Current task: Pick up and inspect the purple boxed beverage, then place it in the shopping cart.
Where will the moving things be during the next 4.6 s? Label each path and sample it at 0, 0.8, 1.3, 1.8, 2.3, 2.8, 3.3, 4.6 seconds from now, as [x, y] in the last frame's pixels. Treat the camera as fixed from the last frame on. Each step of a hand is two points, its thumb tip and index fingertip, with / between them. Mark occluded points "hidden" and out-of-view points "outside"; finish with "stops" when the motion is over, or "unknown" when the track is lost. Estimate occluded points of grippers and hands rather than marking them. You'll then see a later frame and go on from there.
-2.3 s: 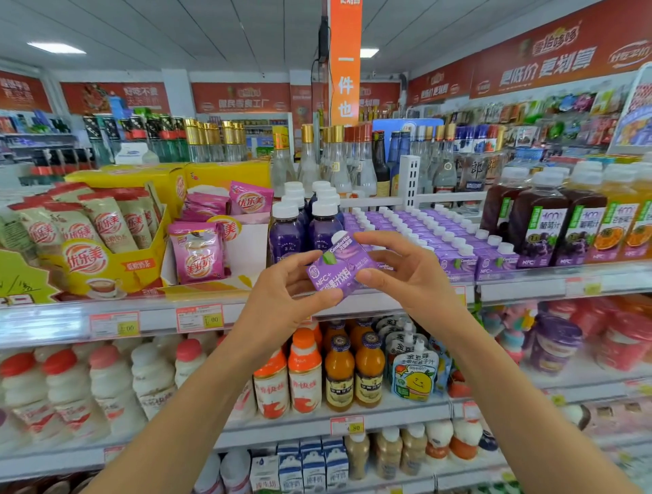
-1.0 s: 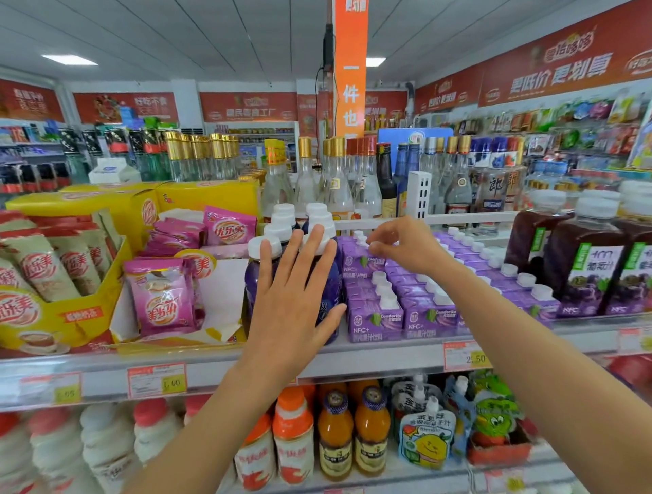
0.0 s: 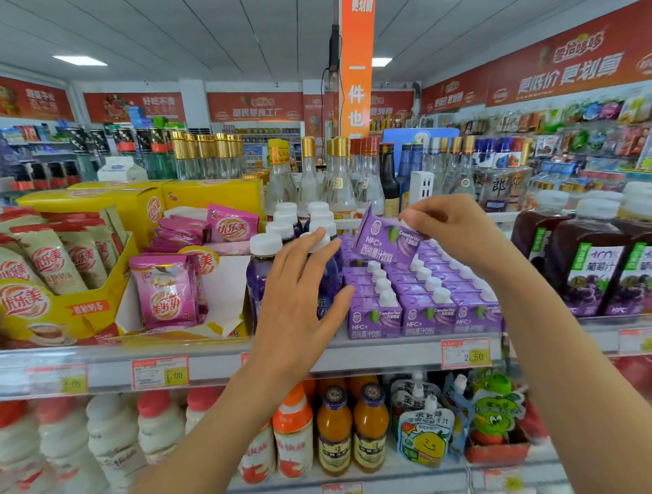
purple juice carton: [387, 240] [277, 427] outside outside outside outside stops
left hand: [349, 281]/[337, 239] [270, 420]/[261, 377] outside outside outside outside outside outside
right hand: [402, 212]/[401, 227] [305, 387]/[304, 384] outside outside outside outside outside outside

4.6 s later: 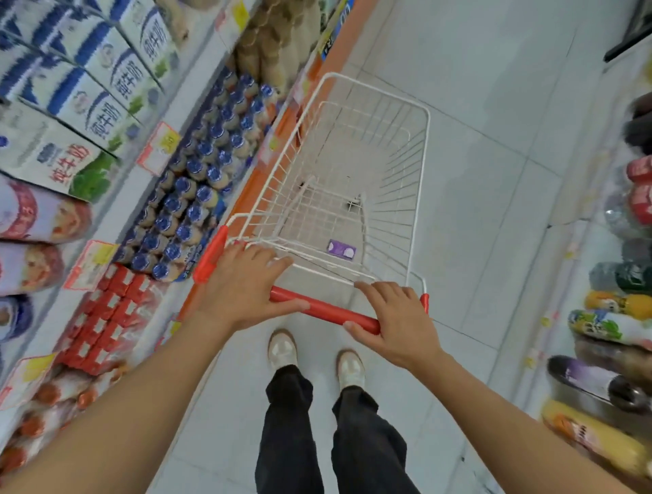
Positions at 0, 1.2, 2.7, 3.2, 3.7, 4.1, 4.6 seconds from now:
white wire shopping cart with red handle: [336, 204] [377, 69] hidden hidden hidden hidden hidden
left hand: [307, 301]/[285, 261] [359, 114]/[332, 106] unknown
right hand: [345, 318]/[356, 285] [394, 133]/[400, 125] unknown

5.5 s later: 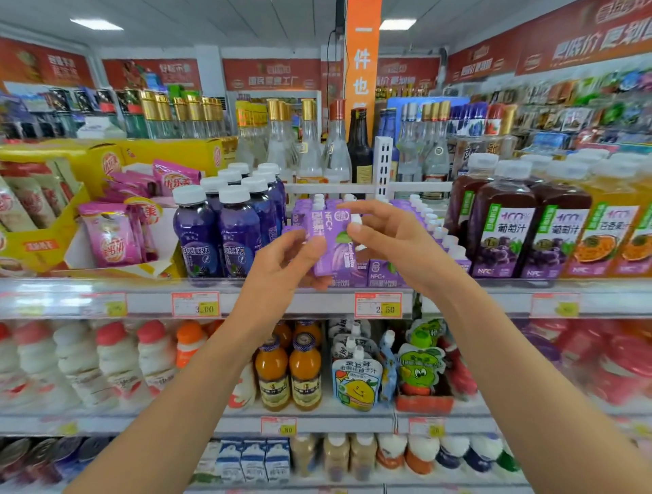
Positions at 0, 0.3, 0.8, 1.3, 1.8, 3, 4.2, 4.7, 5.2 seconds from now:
purple juice carton: [333, 241] [344, 258] [341, 253] [322, 244] [312, 185] [313, 180] [367, 268] [359, 272] [362, 267]
left hand: [327, 245]/[329, 233] [324, 258]/[318, 226] [330, 255]/[325, 241] [318, 255]/[299, 227] [306, 276]/[304, 238] [301, 284]/[303, 240] [370, 264]/[357, 250] [357, 250]/[358, 257] [365, 277]/[349, 243]
right hand: [349, 225]/[340, 211] [348, 269]/[352, 248] [356, 258]/[356, 228] [360, 227]/[348, 223] [325, 167]/[324, 169] [327, 160]/[332, 173] [392, 254]/[377, 240] [391, 272]/[381, 277] [390, 276]/[389, 257]

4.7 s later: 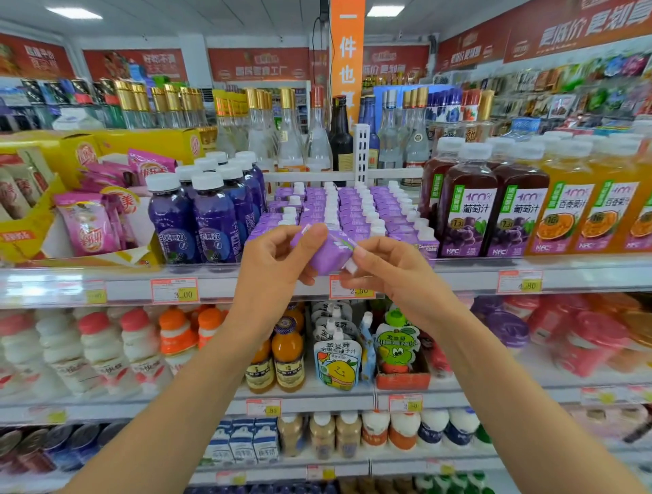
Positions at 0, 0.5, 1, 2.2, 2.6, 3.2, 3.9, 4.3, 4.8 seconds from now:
purple juice carton: [325, 251] [328, 246] [321, 237] [290, 177] [288, 184] [289, 194] [292, 159] [299, 198] [313, 219]
left hand: [319, 228]/[324, 237] [329, 255]/[316, 224] [321, 256]/[310, 221] [294, 263]/[294, 225] [290, 264]/[292, 226] [289, 261]/[291, 226] [290, 259]/[292, 227] [279, 193]/[260, 173] [304, 218]/[309, 210]
right hand: [356, 250]/[349, 257] [354, 254]/[355, 237] [359, 215]/[344, 215] [299, 161]/[302, 163] [294, 166]/[296, 167] [292, 192]/[296, 191] [304, 142]/[308, 150] [319, 179]/[316, 194] [339, 219]/[325, 202]

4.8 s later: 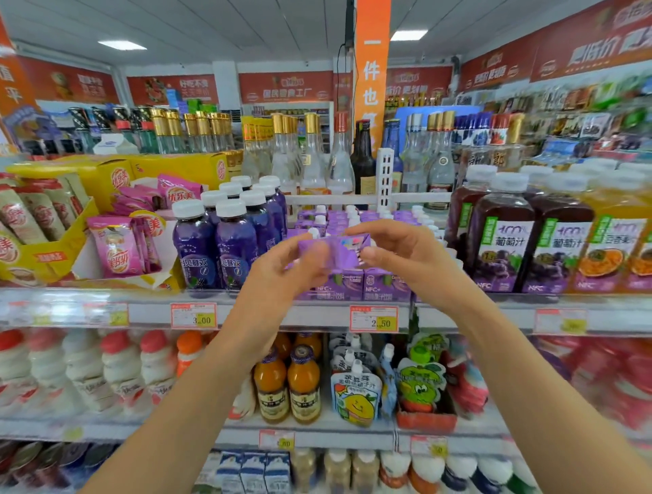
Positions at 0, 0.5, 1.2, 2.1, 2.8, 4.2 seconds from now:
purple juice carton: [335, 252] [344, 269] [354, 269] [334, 260] [311, 198] [324, 183]
left hand: [326, 252]/[331, 241] [339, 264]/[328, 240] [343, 274]/[340, 247] [326, 258]/[317, 229] [313, 292]/[312, 249] [304, 268]/[308, 247]
right hand: [362, 252]/[348, 233] [366, 267]/[357, 246] [369, 265]/[361, 230] [359, 236]/[351, 236] [318, 180]/[319, 181] [338, 161]/[353, 178]

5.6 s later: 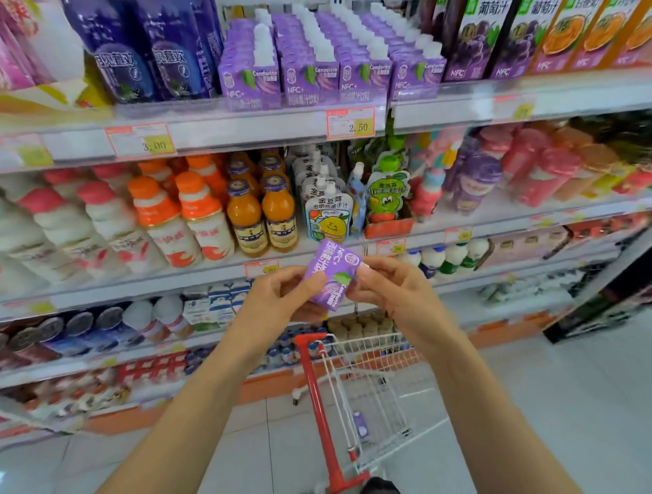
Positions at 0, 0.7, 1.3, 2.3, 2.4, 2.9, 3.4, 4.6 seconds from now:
purple juice carton: [332, 274] [327, 245] outside outside [248, 7] [248, 7] [248, 7] hidden
purple juice carton: [311, 84] [311, 84] [311, 84] [311, 84] [311, 84] [311, 84] [323, 20] [349, 238]
left hand: [320, 271]/[328, 276] [332, 259]/[313, 218] [277, 62]/[263, 35] [274, 90]/[268, 47] [273, 89]/[268, 46] [282, 86]/[264, 45] [300, 60]/[280, 27] [349, 255]/[335, 239]
right hand: [356, 269]/[346, 263] [358, 240]/[347, 232] outside [250, 1]/[252, 1] [253, 7]/[256, 11] [306, 22]/[311, 27] outside [367, 238]/[358, 222]

